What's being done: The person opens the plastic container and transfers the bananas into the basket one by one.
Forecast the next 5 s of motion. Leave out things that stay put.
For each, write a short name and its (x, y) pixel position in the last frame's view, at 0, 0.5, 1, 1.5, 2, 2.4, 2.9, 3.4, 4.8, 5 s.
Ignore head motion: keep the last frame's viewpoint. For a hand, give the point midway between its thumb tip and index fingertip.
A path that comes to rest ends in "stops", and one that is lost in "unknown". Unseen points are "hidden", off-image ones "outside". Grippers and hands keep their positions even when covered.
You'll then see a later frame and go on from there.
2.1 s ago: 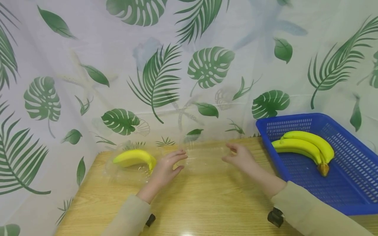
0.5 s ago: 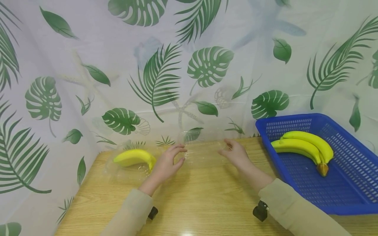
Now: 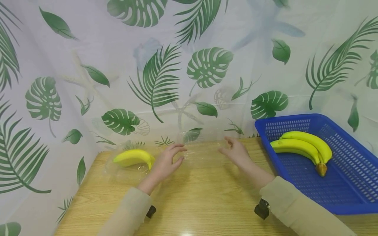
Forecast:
left hand: (192, 150) (189, 148) (182, 145) (171, 145) (162, 146) (154, 149) (146, 150) (139, 150) (122, 152) (122, 152)
right hand: (225, 140) (222, 138) (214, 140) (205, 142) (198, 145) (192, 149) (187, 152) (182, 155) (173, 163) (172, 164)

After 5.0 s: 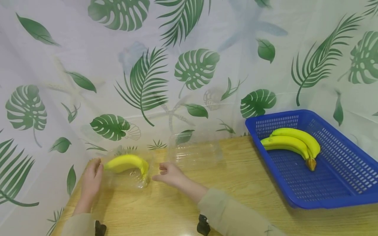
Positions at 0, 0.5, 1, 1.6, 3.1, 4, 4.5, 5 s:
clear plastic clamshell pack with a banana: (125, 171) (125, 171) (128, 174) (129, 181) (136, 196) (145, 196) (154, 198) (162, 195)
left hand: (113, 158) (115, 159) (117, 164) (115, 172) (121, 187) (129, 188) (137, 190) (145, 188)
right hand: (165, 167) (162, 168) (162, 169) (163, 173) (171, 189) (180, 190) (189, 191) (197, 189)

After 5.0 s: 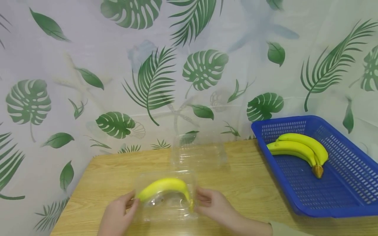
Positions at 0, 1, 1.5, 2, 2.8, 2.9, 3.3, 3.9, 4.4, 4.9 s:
clear plastic clamshell pack with a banana: (165, 196) (184, 191) (192, 190) (198, 189) (202, 188) stops
left hand: (148, 188) (165, 183) (171, 183) (176, 181) (178, 180) (177, 180) (174, 177) (184, 172) (199, 172) (210, 177)
right hand: (201, 191) (219, 185) (226, 182) (232, 181) (237, 179) (237, 179) (241, 179) (245, 182) (247, 187) (249, 193)

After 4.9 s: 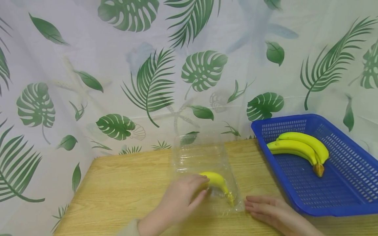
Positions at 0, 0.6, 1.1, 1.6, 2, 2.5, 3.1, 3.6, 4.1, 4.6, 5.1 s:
left hand: (212, 180) (224, 185) (233, 191) (239, 191) (240, 191) stops
right hand: (252, 194) (247, 200) (245, 203) (245, 201) (245, 197) (245, 196) (245, 197) stops

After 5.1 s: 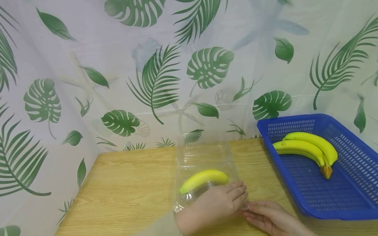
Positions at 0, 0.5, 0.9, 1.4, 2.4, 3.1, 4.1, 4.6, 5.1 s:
left hand: (246, 193) (246, 193) (246, 194) (247, 194) (247, 194) (247, 196) (226, 187) (213, 180) (203, 176)
right hand: (248, 199) (246, 199) (247, 199) (248, 198) (249, 198) (247, 203) (235, 210) (228, 210) (221, 213)

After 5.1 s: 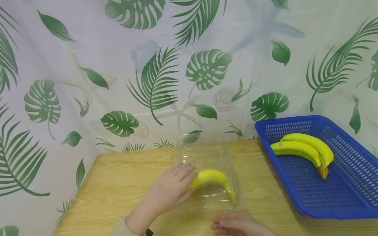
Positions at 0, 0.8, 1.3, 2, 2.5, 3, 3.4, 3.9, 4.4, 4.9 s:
left hand: (201, 176) (193, 180) (190, 182) (187, 186) (187, 192) (186, 194) stops
right hand: (219, 213) (204, 215) (200, 214) (194, 210) (191, 208) (189, 206) stops

